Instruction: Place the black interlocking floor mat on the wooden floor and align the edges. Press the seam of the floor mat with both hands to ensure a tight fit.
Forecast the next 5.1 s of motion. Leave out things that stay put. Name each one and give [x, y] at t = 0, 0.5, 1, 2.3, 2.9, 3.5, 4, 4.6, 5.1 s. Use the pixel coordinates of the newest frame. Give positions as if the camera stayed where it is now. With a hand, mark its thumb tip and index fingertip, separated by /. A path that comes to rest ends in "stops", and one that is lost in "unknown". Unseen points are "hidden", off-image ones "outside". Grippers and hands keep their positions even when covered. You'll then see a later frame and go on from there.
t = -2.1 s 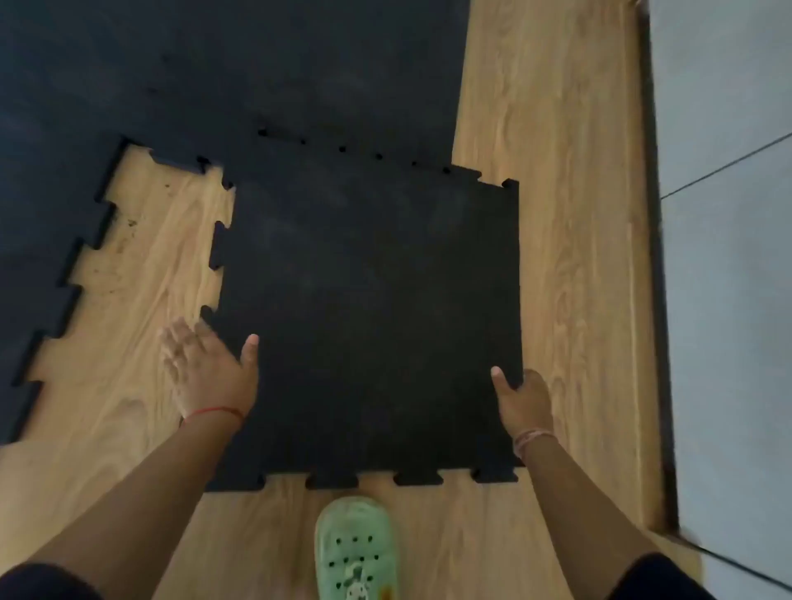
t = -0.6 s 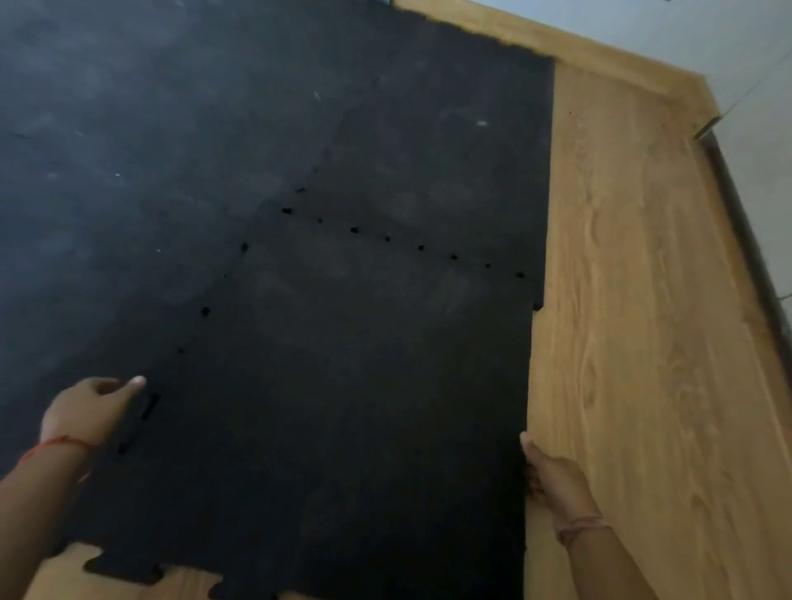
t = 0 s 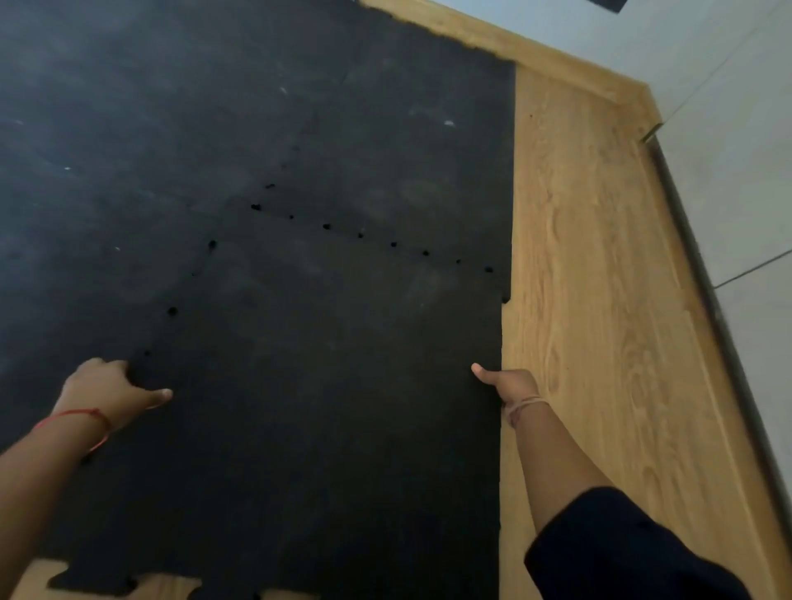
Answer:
black interlocking floor mat tile: [322, 396] [341, 399] [314, 417] [318, 418] [318, 407] [317, 398] [320, 399] [309, 413] [305, 411]
left hand: [167, 395]/[120, 383] [187, 381]/[134, 388] [142, 394]/[100, 417] [9, 561]/outside [55, 555]/[31, 587] [82, 577]/[62, 590] [69, 575]/[42, 593] [57, 468]/[36, 516] [48, 529]/[27, 540]
right hand: [464, 368]/[489, 382] [491, 395]/[503, 410] [467, 386]/[486, 401] [373, 294]/[414, 264] [310, 280]/[352, 238] [302, 284]/[330, 237] [306, 291]/[333, 244] [140, 372]/[170, 297] [183, 347]/[206, 288]

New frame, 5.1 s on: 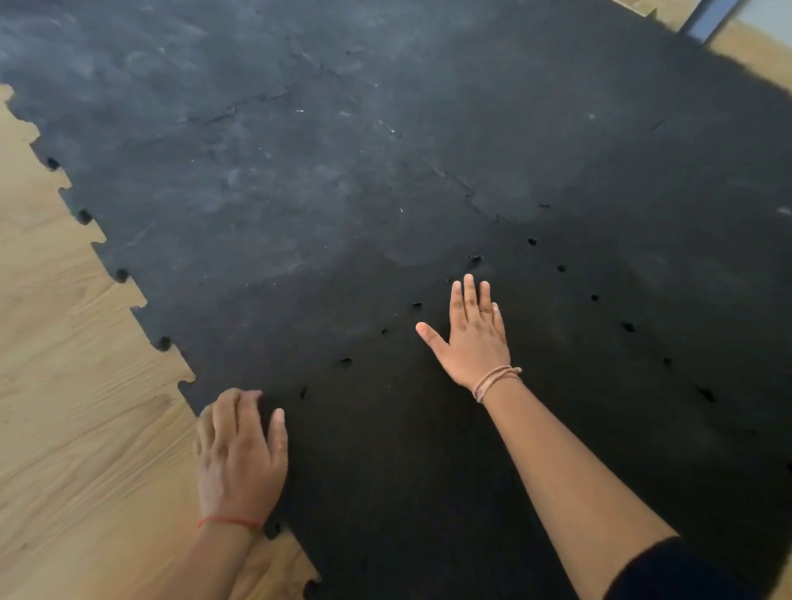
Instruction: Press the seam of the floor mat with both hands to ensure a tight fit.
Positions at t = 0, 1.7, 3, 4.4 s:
black interlocking floor mat tile: [505, 458] [481, 463] [492, 451] [474, 441]
left hand: [274, 415]/[256, 411] [268, 413]/[258, 428] [277, 435]/[223, 430] [386, 391]/[366, 362]
right hand: [420, 323]/[459, 279] [502, 295]/[561, 277] [465, 302]/[508, 276] [430, 378]/[448, 291]

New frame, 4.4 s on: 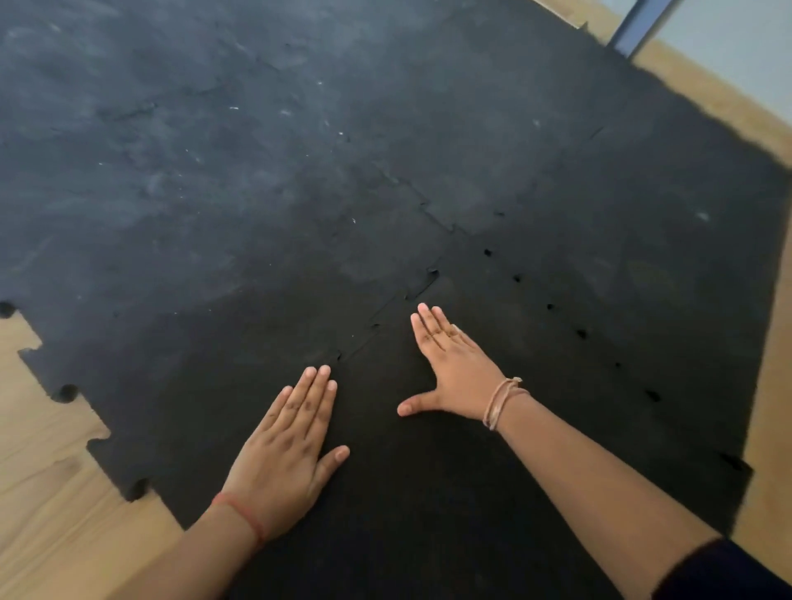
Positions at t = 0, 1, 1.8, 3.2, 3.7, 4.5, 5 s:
black interlocking floor mat tile: [443, 473] [473, 430] [484, 429] [506, 421] [506, 431] [519, 432] [518, 426]
left hand: [346, 429]/[321, 393] [418, 356]/[406, 303] [457, 305]/[450, 260] [469, 278]/[475, 242] [471, 284]/[468, 245] [429, 290]/[413, 247] [457, 288]/[458, 248]
right hand: [392, 406]/[406, 309] [415, 381]/[432, 275] [447, 359]/[485, 276] [488, 310]/[536, 289] [488, 309]/[534, 289] [454, 301]/[490, 251] [470, 315]/[511, 280]

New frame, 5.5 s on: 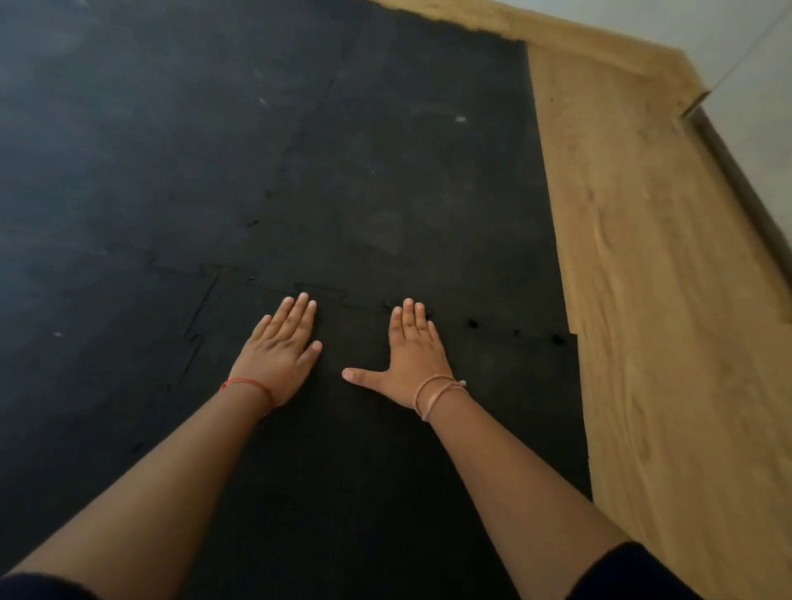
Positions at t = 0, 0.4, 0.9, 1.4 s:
black interlocking floor mat tile: [355, 435] [350, 449] stops
left hand: [318, 336]/[310, 293] [324, 339]/[309, 297] [435, 353]/[420, 307] [492, 376]/[477, 325]
right hand: [341, 372]/[396, 303] [360, 361]/[398, 304] [435, 385]/[468, 319] [494, 385]/[547, 335]

